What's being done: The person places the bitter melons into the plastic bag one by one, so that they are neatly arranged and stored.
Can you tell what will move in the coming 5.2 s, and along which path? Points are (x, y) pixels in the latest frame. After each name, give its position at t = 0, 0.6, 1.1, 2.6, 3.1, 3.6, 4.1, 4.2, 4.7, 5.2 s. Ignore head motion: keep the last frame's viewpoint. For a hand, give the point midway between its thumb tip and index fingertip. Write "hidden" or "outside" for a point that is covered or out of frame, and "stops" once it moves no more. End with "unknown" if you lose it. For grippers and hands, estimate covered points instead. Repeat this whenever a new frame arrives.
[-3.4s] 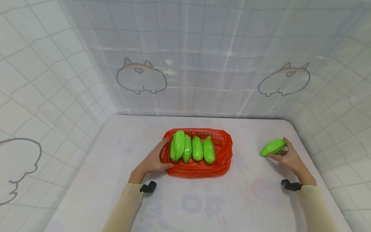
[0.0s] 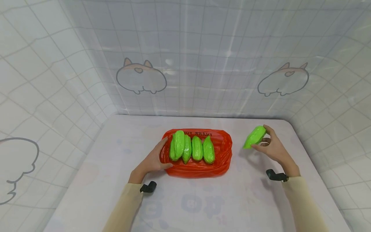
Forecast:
green bitter melon: (256, 137) (241, 134) (233, 134) (208, 139) (202, 141) (198, 143) (194, 144) (194, 144) stops
right hand: (255, 136) (241, 133) (231, 133) (205, 136) (199, 138) (194, 141) (191, 141) (190, 141) (187, 143) (187, 143)

